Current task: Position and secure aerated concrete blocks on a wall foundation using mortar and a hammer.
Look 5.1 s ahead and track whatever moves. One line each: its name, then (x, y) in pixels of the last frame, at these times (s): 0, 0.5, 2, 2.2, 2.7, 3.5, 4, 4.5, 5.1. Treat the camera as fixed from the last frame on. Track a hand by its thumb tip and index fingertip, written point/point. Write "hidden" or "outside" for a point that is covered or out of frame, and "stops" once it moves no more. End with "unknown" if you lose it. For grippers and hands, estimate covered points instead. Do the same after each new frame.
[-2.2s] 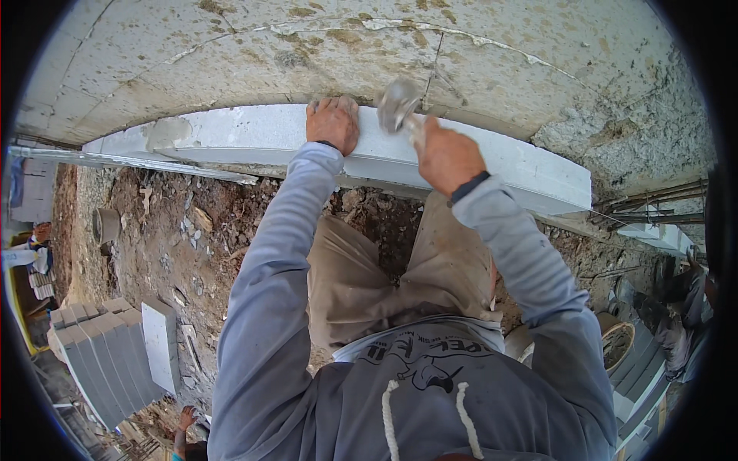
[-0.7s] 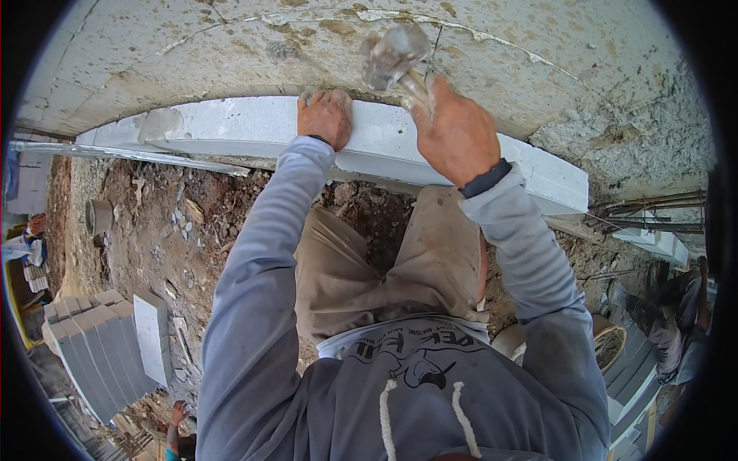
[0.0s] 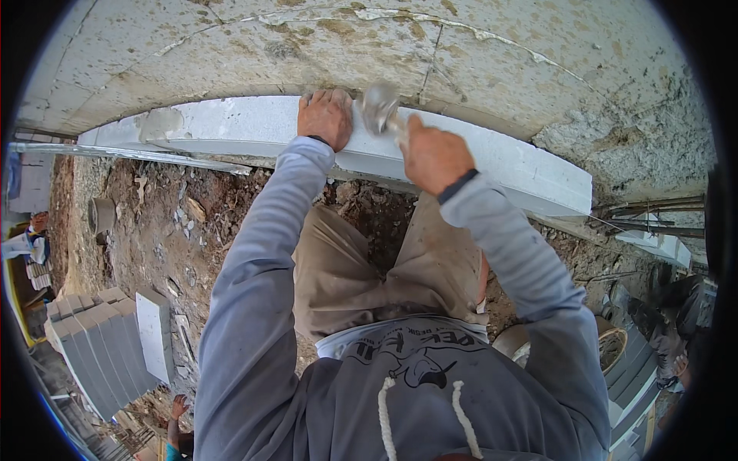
hammer with wooden handle: (394, 124) (417, 92) (431, 137) (492, 210) (574, 278) (569, 238) (581, 243) (567, 237) (567, 238)
left hand: (348, 102)/(340, 98) (348, 100)/(341, 97) (345, 100)/(337, 98) (337, 104)/(330, 99) (329, 100)/(322, 98) (323, 103)/(315, 100) (320, 102)/(313, 97) (326, 102)/(317, 99) (335, 102)/(328, 100)
right hand: (409, 143)/(418, 132) (419, 129)/(430, 116) (432, 162)/(443, 156) (488, 224)/(485, 224) (576, 259)/(573, 268) (566, 229)/(566, 238) (574, 234)/(573, 240) (561, 234)/(561, 237) (563, 232)/(562, 236)

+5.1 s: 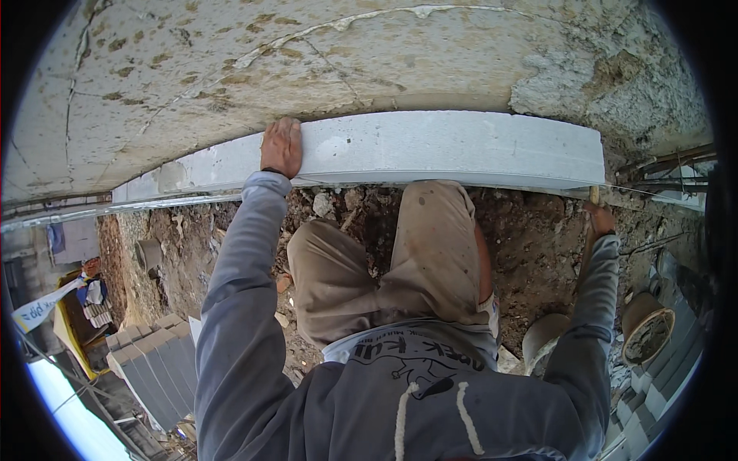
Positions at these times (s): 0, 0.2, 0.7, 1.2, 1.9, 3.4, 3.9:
hammer with wooden handle: (595, 210) (609, 207) (589, 249) (563, 200) (319, 145) (528, 286) (590, 196)
left hand: (296, 126)/(294, 124) (296, 126)/(295, 125) (299, 124)/(296, 124) (305, 113)/(298, 114) (313, 119)/(309, 118) (288, 115)/(283, 115) (294, 125)/(277, 117)
right hand: (589, 204)/(590, 208) (599, 199)/(599, 205) (589, 230)/(593, 235) (556, 214)/(557, 201) (334, 161)/(344, 146) (523, 286)/(525, 293) (609, 183)/(595, 175)

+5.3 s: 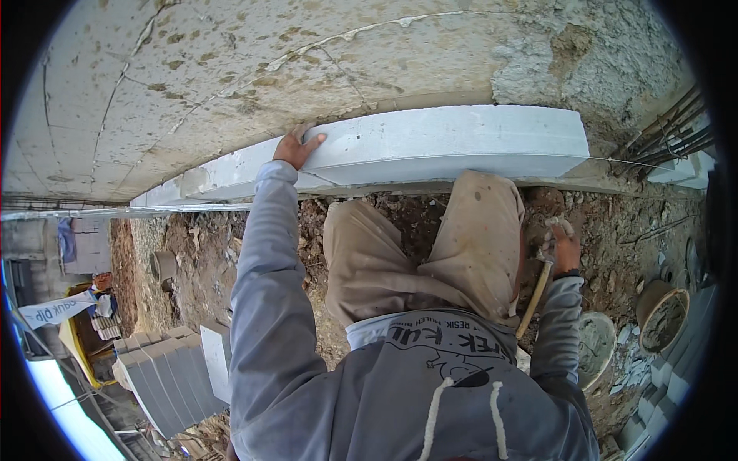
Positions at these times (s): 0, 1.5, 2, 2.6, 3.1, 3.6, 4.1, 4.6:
hammer with wooden handle: (543, 274) (546, 245) (537, 206) (540, 252) (538, 292) stops
left hand: (324, 137)/(309, 124) (317, 156)/(326, 167) (306, 172)/(319, 182) (316, 243)/(322, 246) (339, 276)/(330, 269) (277, 212)/(280, 226) (287, 257)/(294, 262) (270, 282)/(270, 266)
right hand: (555, 222)/(549, 223) (521, 189)/(526, 190) (515, 186)/(521, 186) (548, 235)/(555, 227) (655, 318)/(649, 324) (498, 456)/(498, 452) outside outside

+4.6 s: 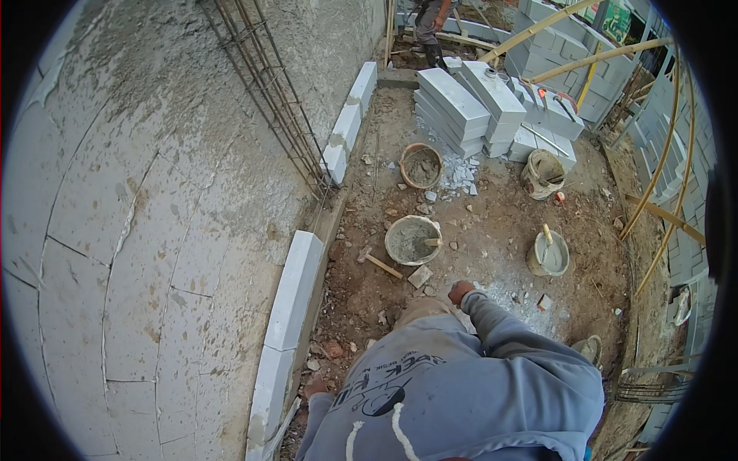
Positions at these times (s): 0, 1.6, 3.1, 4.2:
left hand: (321, 379)/(315, 379) (385, 352)/(388, 350) (388, 384)/(391, 382) (388, 389)/(390, 389)
right hand: (453, 302)/(454, 299) (492, 265)/(492, 265) (498, 287)/(495, 281) (487, 290)/(486, 286)

